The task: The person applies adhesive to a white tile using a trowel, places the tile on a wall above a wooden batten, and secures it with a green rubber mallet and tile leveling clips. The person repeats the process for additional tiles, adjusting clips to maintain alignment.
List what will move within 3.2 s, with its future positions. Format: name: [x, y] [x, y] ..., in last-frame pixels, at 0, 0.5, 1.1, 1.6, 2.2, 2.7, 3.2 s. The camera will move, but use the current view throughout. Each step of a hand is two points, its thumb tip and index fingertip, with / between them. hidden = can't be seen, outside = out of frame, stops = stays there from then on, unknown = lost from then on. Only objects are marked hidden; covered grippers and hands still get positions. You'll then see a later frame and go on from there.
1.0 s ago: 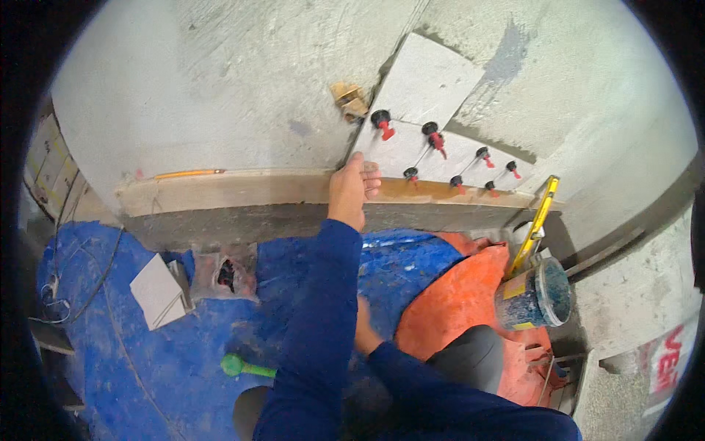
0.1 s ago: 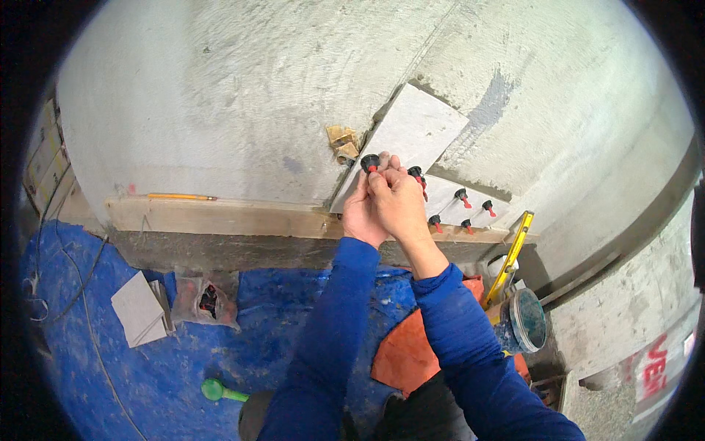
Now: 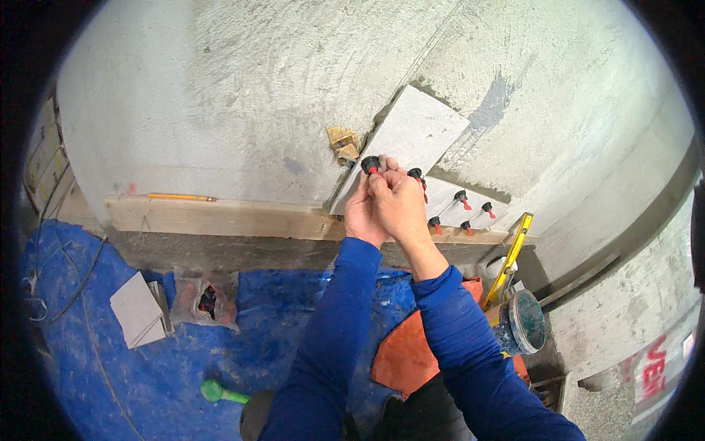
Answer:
black and red tile leveling clip: [371, 166] [370, 167] [370, 166] [371, 164] [387, 170] stops
left hand: [361, 172]/[382, 158] [357, 171]/[376, 164] [355, 168]/[378, 167] [355, 166]/[375, 169] [311, 188]/[322, 203] [314, 129]/[311, 147] [337, 4]/outside
right hand: [374, 178]/[375, 190] [373, 177]/[377, 187] [373, 178]/[375, 183] [369, 173]/[374, 179] [452, 178]/[448, 179] [449, 184]/[446, 176] [499, 171]/[502, 163]

